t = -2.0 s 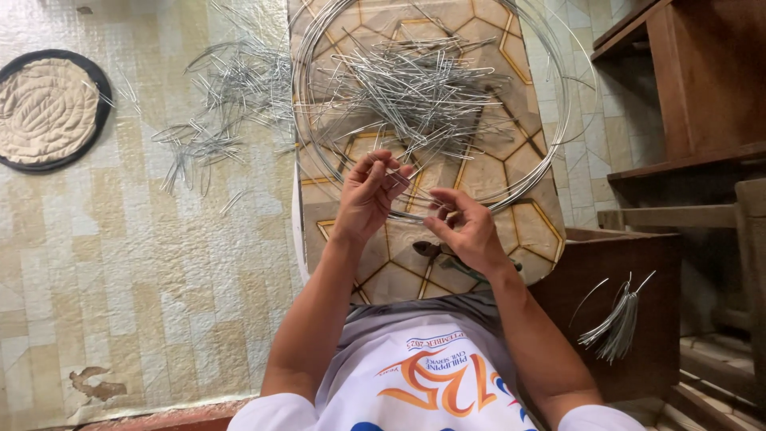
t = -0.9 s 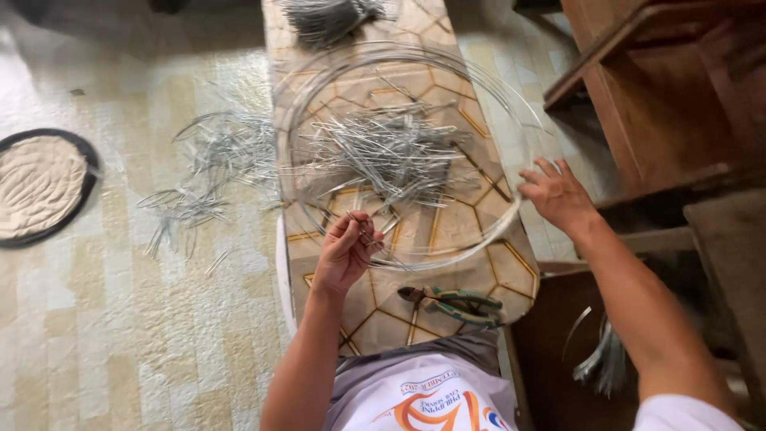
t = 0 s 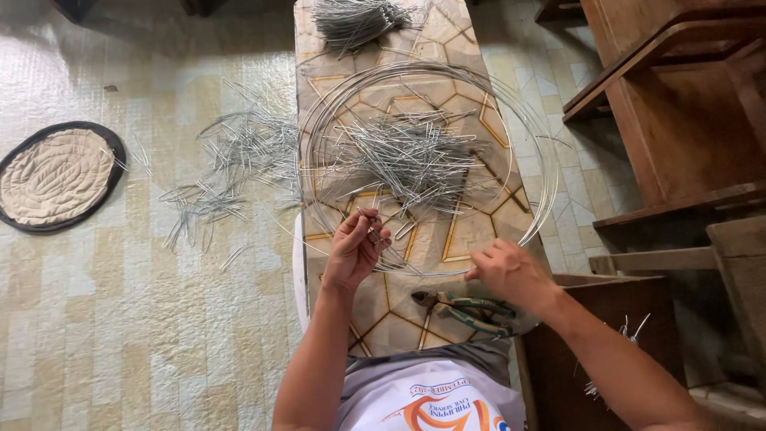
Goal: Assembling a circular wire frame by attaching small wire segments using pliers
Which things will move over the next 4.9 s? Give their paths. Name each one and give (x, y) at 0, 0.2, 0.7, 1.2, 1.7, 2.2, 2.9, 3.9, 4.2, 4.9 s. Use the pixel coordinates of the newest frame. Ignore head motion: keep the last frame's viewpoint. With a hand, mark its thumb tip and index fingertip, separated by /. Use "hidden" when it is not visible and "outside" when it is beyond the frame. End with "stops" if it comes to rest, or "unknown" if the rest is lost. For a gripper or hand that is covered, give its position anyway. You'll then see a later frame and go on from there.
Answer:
short wire segment: (375, 230) (374, 229) (379, 229) (384, 230) (402, 236) (405, 241) (395, 240) (392, 234) (390, 235) (383, 232)
left hand: (363, 221)/(374, 213) (364, 221)/(374, 211) (366, 219)/(377, 210) (375, 221)/(385, 211) (389, 229)/(395, 220) (391, 234)/(401, 226) (360, 222)/(370, 222) (393, 237)/(401, 236) (421, 254)/(418, 244) (415, 247)/(411, 242)
right hand: (468, 275)/(483, 269) (449, 281)/(464, 275) (390, 276)/(398, 211) (486, 277)/(482, 272) (417, 246)/(412, 237) (407, 245)/(418, 239) (416, 256)/(426, 237) (426, 255)/(428, 254) (423, 251)/(424, 251) (429, 248)/(427, 248)

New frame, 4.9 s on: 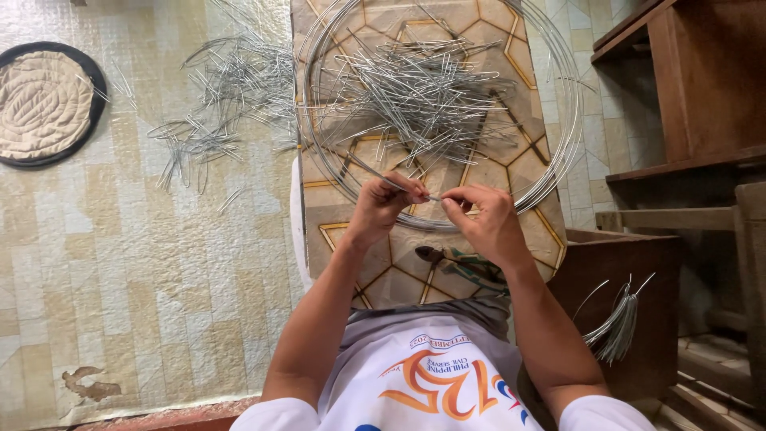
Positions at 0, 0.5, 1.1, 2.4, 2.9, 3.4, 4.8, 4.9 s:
short wire segment: (393, 182) (394, 184) (426, 194) (447, 196) (459, 219) (462, 223) (452, 218) (455, 217)
left hand: (426, 199)/(423, 193) (426, 198)/(424, 194) (429, 196)/(436, 201) (455, 207)/(462, 199) (469, 217)/(474, 212) (463, 236)/(462, 226) (459, 227)/(446, 220) (460, 227)/(452, 220)
right hand: (443, 201)/(440, 201) (443, 200)/(440, 200) (445, 198)/(441, 198) (455, 203)/(462, 194) (449, 231)/(499, 208) (457, 217)/(487, 205) (456, 208)/(470, 205) (459, 206)/(470, 204)

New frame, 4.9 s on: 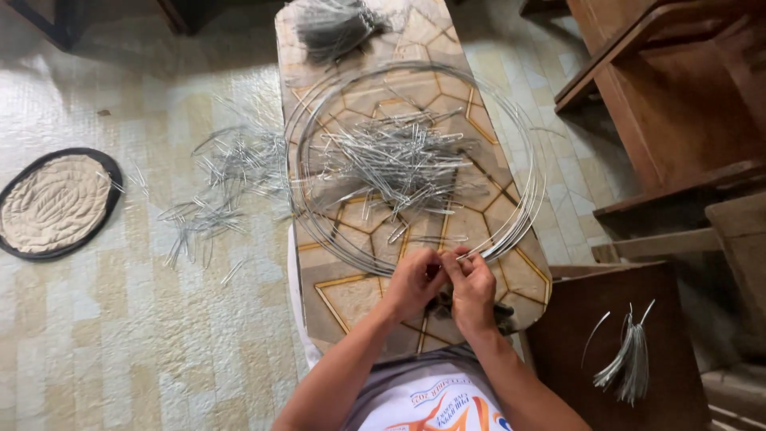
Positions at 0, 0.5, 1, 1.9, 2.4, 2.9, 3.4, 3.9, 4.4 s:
green-handled pliers: (496, 315) (496, 315) (496, 315) (496, 315) (496, 315) (496, 315) (496, 315) (460, 307) (479, 308)
short wire segment: (440, 263) (444, 259) (443, 260) hidden hidden hidden hidden (421, 273) (420, 275)
left hand: (447, 272)/(439, 266) (439, 260)/(438, 256) (439, 260)/(439, 257) (505, 240)/(500, 231) (492, 248)/(497, 247) (499, 244)/(498, 245) (471, 246)/(474, 246) (418, 277)/(421, 275) (420, 279)/(421, 279)
right hand: (442, 253)/(453, 250) (452, 254)/(460, 252) (456, 252)/(460, 252) (454, 257)/(459, 251) (446, 270)/(454, 265) (435, 268)/(442, 261) (448, 290)/(457, 279) (463, 333)/(470, 315) (492, 318)/(488, 333)

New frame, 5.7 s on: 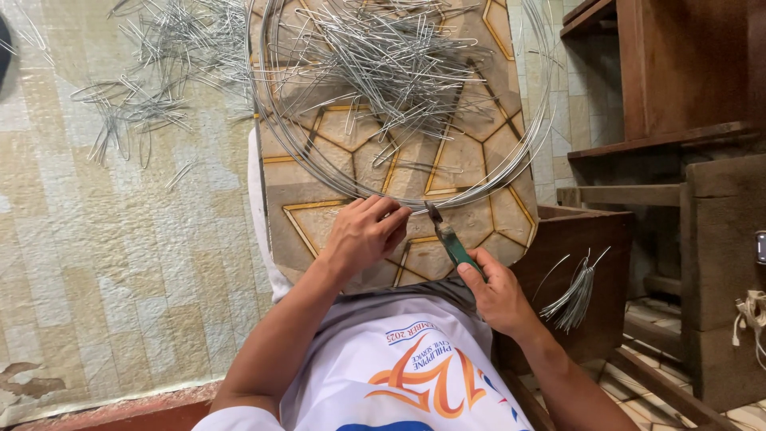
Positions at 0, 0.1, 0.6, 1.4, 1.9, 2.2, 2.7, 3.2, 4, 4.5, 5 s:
large coil of silver wire: (405, 72) (403, 68) (412, 71) (424, 85) (426, 85) (431, 85) (430, 83) (429, 83) (422, 74) (417, 68) (423, 72)
green-handled pliers: (452, 243) (452, 242) (457, 253) (461, 255) (456, 264) (453, 271) (454, 277) (452, 277) (566, 243) (661, 233) (515, 252)
short wire segment: (407, 213) (406, 212) (407, 215) (408, 231) (402, 243) (401, 249) (401, 253) (399, 255) (363, 233) (359, 235) (361, 227)
left hand: (406, 219)/(407, 217) (406, 218)/(405, 217) (408, 223)/(411, 218) (415, 236)/(421, 230) (415, 255)/(455, 219) (423, 265)/(463, 238) (422, 268)/(460, 241) (421, 269)/(458, 243) (392, 248)/(419, 222) (392, 252)/(417, 226) (398, 226)/(413, 224)
right hand: (464, 264)/(460, 265) (463, 264)/(459, 264) (440, 284)/(455, 259) (443, 288)/(455, 284) (440, 286)/(451, 282) (435, 291)/(447, 287) (438, 293)/(447, 284) (441, 291)/(445, 280) (554, 278)/(544, 256) (611, 258)/(600, 270) (503, 284)/(509, 279)

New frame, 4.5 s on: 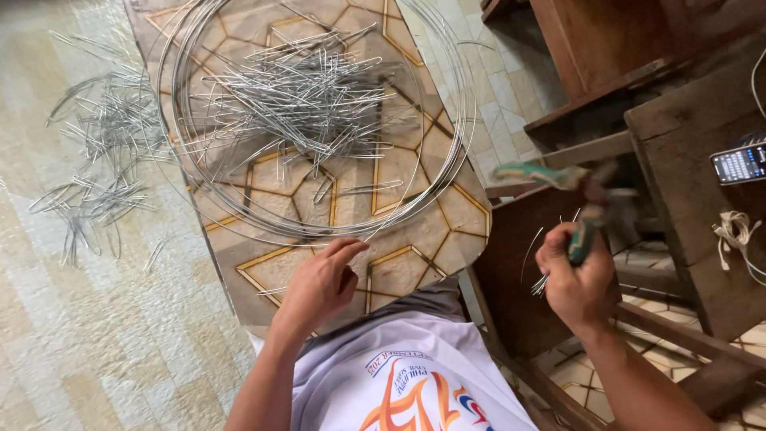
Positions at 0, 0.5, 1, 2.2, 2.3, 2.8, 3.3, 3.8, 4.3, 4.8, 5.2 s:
large coil of silver wire: (321, 102) (321, 106) (328, 108) (329, 99) (328, 104) (323, 120) (324, 128) (319, 133) (311, 132) (306, 131) (302, 133)
green-handled pliers: (574, 198) (454, 250) (416, 265) stops
short wire segment: (314, 273) (308, 267) (325, 268) (372, 213) (368, 214) (296, 247) (233, 251) (209, 231) (270, 206) (310, 210) (312, 216)
left hand: (350, 280)/(368, 248) (344, 255)/(358, 249) (359, 264)/(373, 251) (405, 219)/(403, 217) (397, 223)/(396, 222) (322, 246)/(325, 252) (256, 248)/(268, 256) (197, 241)/(213, 232) (249, 194)/(252, 172) (289, 208)/(293, 194) (286, 212)/(296, 196)
right hand: (552, 228)/(548, 243) (463, 281)/(470, 274) (408, 217)/(415, 205) (414, 201)/(415, 188) (414, 195)/(416, 183) (386, 224)/(401, 220) (330, 246)/(355, 251) (288, 254)/(313, 261) (360, 214)/(363, 211) (357, 220)/(360, 210) (356, 222)/(363, 201)

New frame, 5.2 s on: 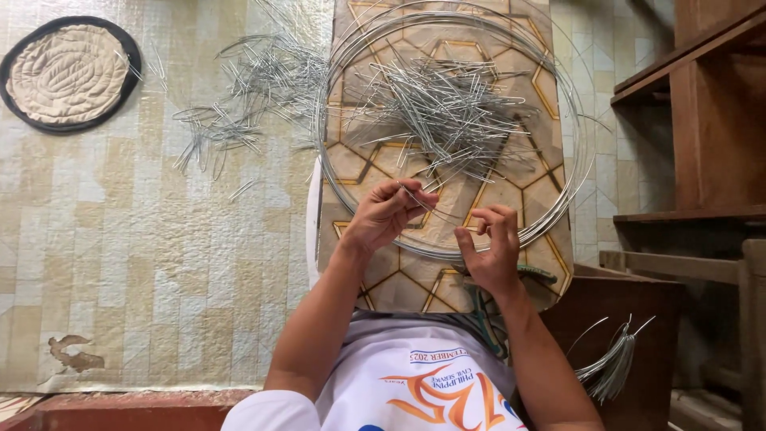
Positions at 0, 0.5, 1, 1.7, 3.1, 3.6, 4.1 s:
short wire segment: (425, 205) (432, 212) (428, 208) (436, 209) (441, 226) (425, 217) (426, 217)
left hand: (405, 193)/(420, 183) (407, 192)/(420, 189) (399, 182)/(406, 180) (406, 186)/(417, 181) (439, 225)/(438, 223) stops
right hand: (460, 226)/(475, 210) (454, 225)/(458, 221) (447, 227)/(452, 218) (460, 222)/(461, 225) (446, 231)/(447, 222) (459, 225)/(455, 226) (460, 224)/(454, 225)

